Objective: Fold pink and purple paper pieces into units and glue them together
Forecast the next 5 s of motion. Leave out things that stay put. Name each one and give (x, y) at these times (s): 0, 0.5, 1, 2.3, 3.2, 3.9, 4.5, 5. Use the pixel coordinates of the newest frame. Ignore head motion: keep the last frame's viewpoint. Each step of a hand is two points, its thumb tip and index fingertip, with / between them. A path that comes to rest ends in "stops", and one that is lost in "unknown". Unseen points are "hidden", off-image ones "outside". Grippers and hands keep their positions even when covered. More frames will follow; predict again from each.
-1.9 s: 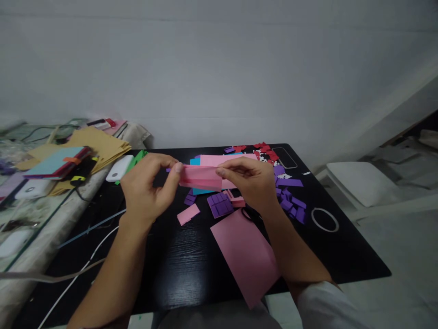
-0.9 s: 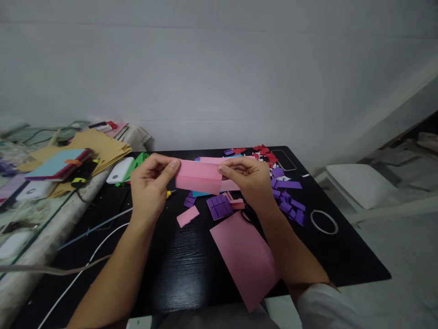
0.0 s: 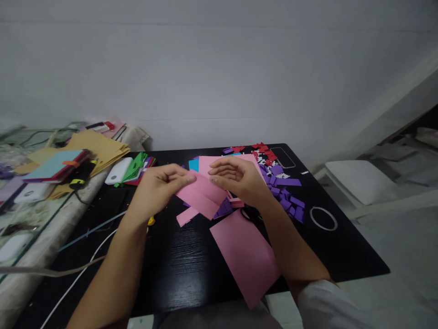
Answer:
folded pink paper strip: (202, 194) (208, 196) (206, 189) (198, 180) (200, 179) (201, 180) (203, 180) (198, 180)
left hand: (198, 177)/(194, 180) (206, 183)/(201, 176) (206, 188)/(200, 170) (178, 166)/(180, 168) (177, 164)/(178, 169) (175, 163)/(177, 168) (187, 168)/(186, 167) (180, 166)/(179, 170)
right hand: (208, 182)/(210, 169) (212, 171)/(212, 166) (210, 170)/(212, 173) (216, 169)/(226, 168) (220, 167)/(226, 161) (223, 163)/(222, 167) (224, 162)/(223, 167) (218, 166)/(219, 169)

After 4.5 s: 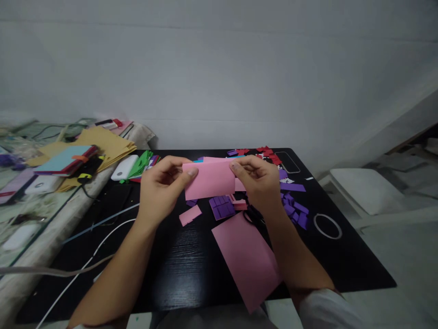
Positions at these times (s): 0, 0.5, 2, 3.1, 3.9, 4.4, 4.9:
folded pink paper strip: (209, 180) (205, 180) (204, 204) (211, 205) (207, 209) (207, 197) (220, 169)
left hand: (195, 168)/(194, 167) (188, 166)/(187, 169) (207, 183)/(205, 188) (199, 187)/(197, 193) (208, 192)/(207, 196) (201, 175)/(199, 180) (211, 182)/(202, 195)
right hand: (231, 163)/(231, 168) (226, 168)/(226, 170) (209, 188)/(210, 191) (211, 188)/(214, 189) (209, 193)/(211, 192) (209, 191)/(214, 184) (220, 168)/(219, 165)

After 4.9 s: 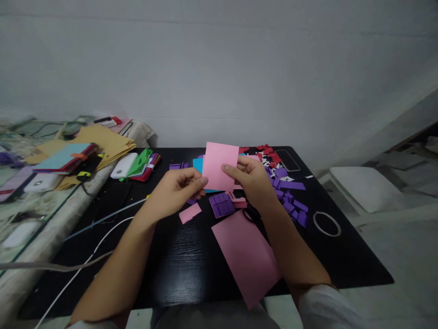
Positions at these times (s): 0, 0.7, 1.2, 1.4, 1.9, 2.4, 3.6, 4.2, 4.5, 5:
folded pink paper strip: (220, 166) (218, 167) (201, 183) (201, 183) (202, 183) (205, 182) (213, 179) (202, 240) (203, 231) (204, 228)
small pink and purple folded paper unit: (190, 213) (190, 213) (190, 213) (190, 213) (190, 213) (190, 213) hidden (191, 204) (187, 204) (192, 204)
left hand: (211, 180)/(202, 193) (209, 181)/(201, 193) (199, 167)/(198, 171) (198, 167)/(199, 169) (197, 165)/(199, 172) (194, 164)/(196, 170) (199, 165)/(202, 170) (191, 211)/(189, 205) (185, 199)/(188, 200) (194, 205)/(194, 200)
right hand: (220, 166)/(219, 162) (212, 179)/(214, 164) (200, 193)/(201, 184) (199, 193)/(200, 185) (200, 194)/(203, 185) (203, 194)/(206, 182) (227, 158)/(229, 164) (203, 215)/(209, 221) (211, 211)/(213, 215) (214, 216)/(210, 211)

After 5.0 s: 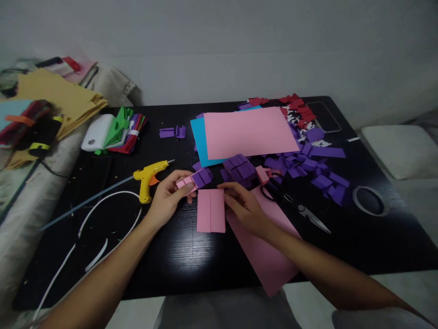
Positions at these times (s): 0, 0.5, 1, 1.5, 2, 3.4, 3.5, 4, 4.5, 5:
folded pink paper strip: (211, 211) (206, 212) (205, 211) (206, 217) (211, 214) (210, 220) (213, 218) (215, 208) (213, 213) (212, 216)
small pink and purple folded paper unit: (194, 181) (206, 195) (204, 200) (205, 203) (211, 194) (208, 202) (208, 201) (212, 200) hidden hidden
left hand: (195, 183)/(195, 176) (205, 197)/(204, 187) (202, 197)/(200, 191) (206, 198)/(202, 194) (195, 199)/(208, 189) (205, 205)/(206, 203) (204, 204)/(206, 202) (207, 204)/(209, 204) (206, 204)/(204, 197) (204, 206)/(205, 201)
right hand: (223, 195)/(217, 189) (220, 206)/(216, 186) (220, 205)/(216, 191) (221, 206)/(213, 192) (224, 197)/(218, 194) (221, 200)/(215, 201) (220, 201)/(216, 199) (222, 206)/(222, 199) (221, 203)/(221, 197) (219, 204)/(217, 201)

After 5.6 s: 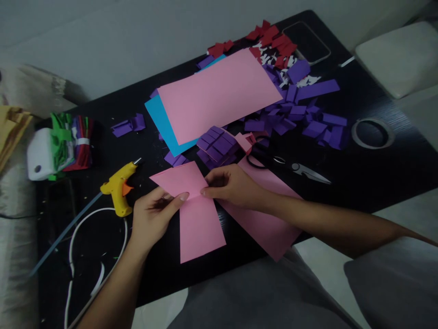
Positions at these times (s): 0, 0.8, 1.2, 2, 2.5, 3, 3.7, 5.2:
folded pink paper strip: (196, 207) (197, 210) (197, 209) (199, 229) (200, 234) (201, 235) (199, 227) (199, 223)
left hand: (187, 196)/(181, 197) (189, 199)/(190, 188) (184, 192)/(181, 200) (177, 198)/(184, 195) (174, 203)/(185, 199) (175, 202)/(184, 200) (184, 198)/(180, 193) (177, 192)/(177, 198)
right hand: (199, 197)/(203, 190) (196, 193)/(204, 195) (196, 194)/(202, 193) (205, 189)/(198, 192) (202, 190)/(197, 191) (200, 190)/(197, 186) (201, 190)/(195, 186) (196, 192)/(199, 186)

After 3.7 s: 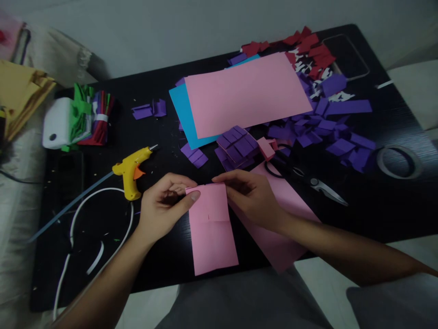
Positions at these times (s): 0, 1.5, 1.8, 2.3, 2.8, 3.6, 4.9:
folded pink paper strip: (211, 225) (210, 221) (209, 221) (207, 218) (207, 199) (202, 208) (200, 228)
left hand: (198, 192)/(195, 187) (192, 185)/(191, 191) (191, 187)/(189, 192) (191, 186)/(193, 188) (191, 185)/(192, 185) (188, 185)/(188, 192) (208, 199)/(204, 199)
right hand: (217, 187)/(213, 182) (213, 189)/(215, 183) (213, 190)/(217, 183) (215, 189)/(220, 184) (219, 182)/(220, 181) (213, 207)/(214, 193) (207, 201)/(211, 194)

